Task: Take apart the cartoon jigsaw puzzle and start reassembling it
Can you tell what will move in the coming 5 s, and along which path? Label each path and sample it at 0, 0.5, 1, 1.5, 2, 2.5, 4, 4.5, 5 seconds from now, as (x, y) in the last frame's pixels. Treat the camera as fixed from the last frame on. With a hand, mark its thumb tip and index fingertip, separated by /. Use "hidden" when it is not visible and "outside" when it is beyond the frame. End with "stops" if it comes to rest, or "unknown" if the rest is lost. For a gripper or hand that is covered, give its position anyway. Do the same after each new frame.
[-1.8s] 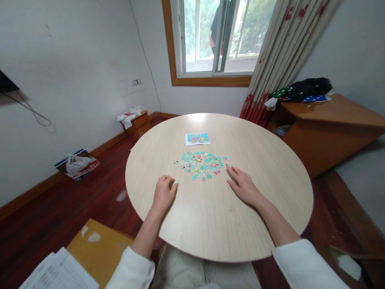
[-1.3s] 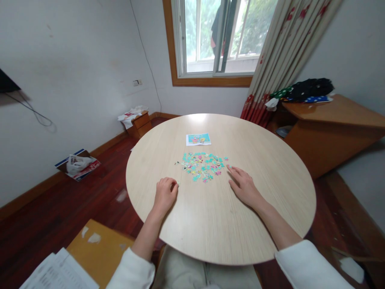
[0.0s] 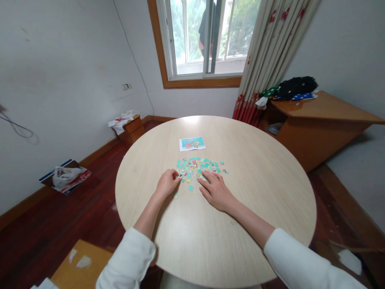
left hand: (180, 178)/(178, 178) (179, 176)/(179, 178) (176, 178)/(179, 176) (176, 179)/(178, 178) (177, 181)/(179, 179) (182, 183)/(182, 181) (184, 184)/(183, 178) (179, 186)/(178, 180) (179, 187)/(177, 184)
right hand: (202, 188)/(197, 180) (199, 191)/(193, 185) (187, 188)/(182, 182) (188, 187)/(182, 182) (189, 187)/(183, 181) (189, 187)/(184, 181) (191, 188)/(185, 183) (195, 183)/(190, 178) (196, 181)/(196, 182)

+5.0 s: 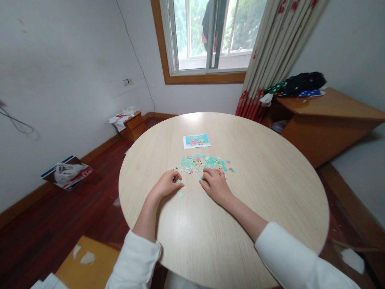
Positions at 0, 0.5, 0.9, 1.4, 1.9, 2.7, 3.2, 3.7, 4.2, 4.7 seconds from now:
pile of colorful jigsaw pieces: (206, 166) (205, 165) (208, 167) (209, 167) (208, 168) (208, 169) (207, 165) (206, 162) (207, 156) (208, 156)
left hand: (184, 185)/(181, 182) (180, 184)/(178, 184) (179, 175)/(183, 172) (178, 187)/(182, 188) (159, 181)/(162, 184) (188, 181)/(183, 169) (195, 176)/(192, 166) (204, 168)/(198, 159) (206, 161)/(199, 153) (203, 157)/(190, 150)
right hand: (201, 179)/(201, 181) (212, 174)/(209, 172) (202, 181)/(194, 175) (198, 190)/(188, 185) (197, 185)/(189, 175) (188, 181)/(187, 168) (208, 173)/(212, 162) (209, 168)/(212, 158) (210, 162)/(213, 154) (212, 159)/(216, 150)

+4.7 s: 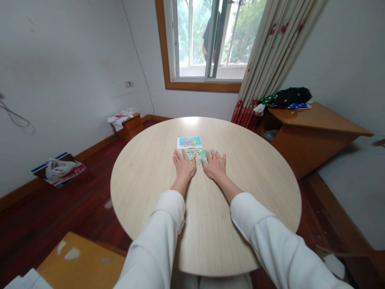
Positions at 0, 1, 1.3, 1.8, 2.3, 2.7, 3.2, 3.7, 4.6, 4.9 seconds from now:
left hand: (194, 157)/(182, 150) (190, 157)/(178, 152) (185, 156)/(173, 152) (161, 159)/(149, 156) (156, 162)/(148, 157) (169, 161)/(161, 157) (180, 164)/(181, 163) stops
right hand: (202, 159)/(206, 151) (201, 159)/(206, 151) (205, 155)/(209, 148) (211, 156)/(218, 149) (233, 161)/(243, 154) (231, 161)/(240, 155) (195, 169)/(195, 160) (194, 173)/(191, 168) (199, 171)/(194, 167) (199, 171)/(194, 167)

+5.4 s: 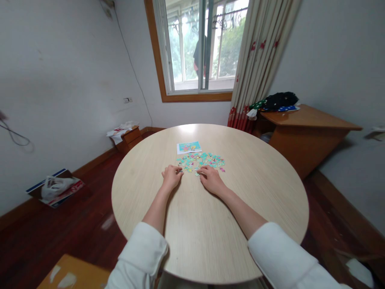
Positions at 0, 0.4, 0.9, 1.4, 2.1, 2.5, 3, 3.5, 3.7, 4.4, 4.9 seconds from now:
left hand: (181, 172)/(182, 170) (179, 172)/(179, 171) (170, 170)/(172, 168) (170, 164)/(172, 164) (156, 158)/(163, 157) (161, 159)/(163, 161) (175, 167)/(182, 171) (171, 164)/(175, 163) (171, 162)/(173, 162) (164, 169)/(163, 169) (167, 172)/(165, 170)
right hand: (201, 176)/(196, 173) (201, 176)/(196, 174) (198, 177)/(193, 176) (192, 173)/(188, 172) (193, 174)/(189, 176) (187, 178)/(182, 179) (193, 174)/(186, 172) (193, 175)/(186, 173) (193, 175)/(186, 173) (191, 175)/(184, 173) (185, 178)/(180, 175)

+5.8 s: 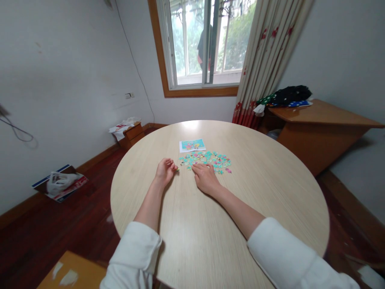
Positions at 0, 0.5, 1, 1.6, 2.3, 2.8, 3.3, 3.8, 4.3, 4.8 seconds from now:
left hand: (171, 158)/(169, 161) (168, 157)/(167, 162) (165, 158)/(164, 161) (172, 159)/(173, 163) (159, 158)/(160, 161) (164, 158)/(162, 161) (172, 161)/(169, 164) (161, 160)/(159, 163) (174, 161)/(171, 164) (168, 162)/(167, 164)
right hand: (197, 175)/(190, 171) (196, 176)/(189, 175) (192, 175)/(190, 168) (189, 176)/(185, 173) (200, 173)/(195, 177) (193, 179)/(191, 184) (195, 173)/(191, 179) (208, 166)/(206, 174) (195, 178)/(188, 181) (198, 171)/(191, 172)

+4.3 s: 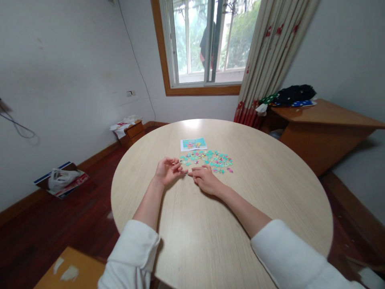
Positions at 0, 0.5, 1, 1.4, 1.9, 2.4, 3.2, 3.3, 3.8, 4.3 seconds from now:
left hand: (175, 160)/(171, 162) (169, 161)/(168, 162) (169, 161)/(167, 161) (172, 158)/(176, 157) (168, 153)/(177, 154) (159, 151)/(170, 152) (178, 158)/(189, 163) (178, 158)/(189, 163) (176, 157)/(186, 162) (167, 157)/(173, 159)
right hand: (195, 177)/(188, 180) (199, 170)/(191, 172) (200, 169)/(192, 171) (200, 170)/(194, 173) (200, 170)/(193, 172) (212, 165)/(207, 171) (202, 172)/(194, 175) (202, 173)/(195, 178) (203, 169)/(196, 174) (206, 172)/(199, 174)

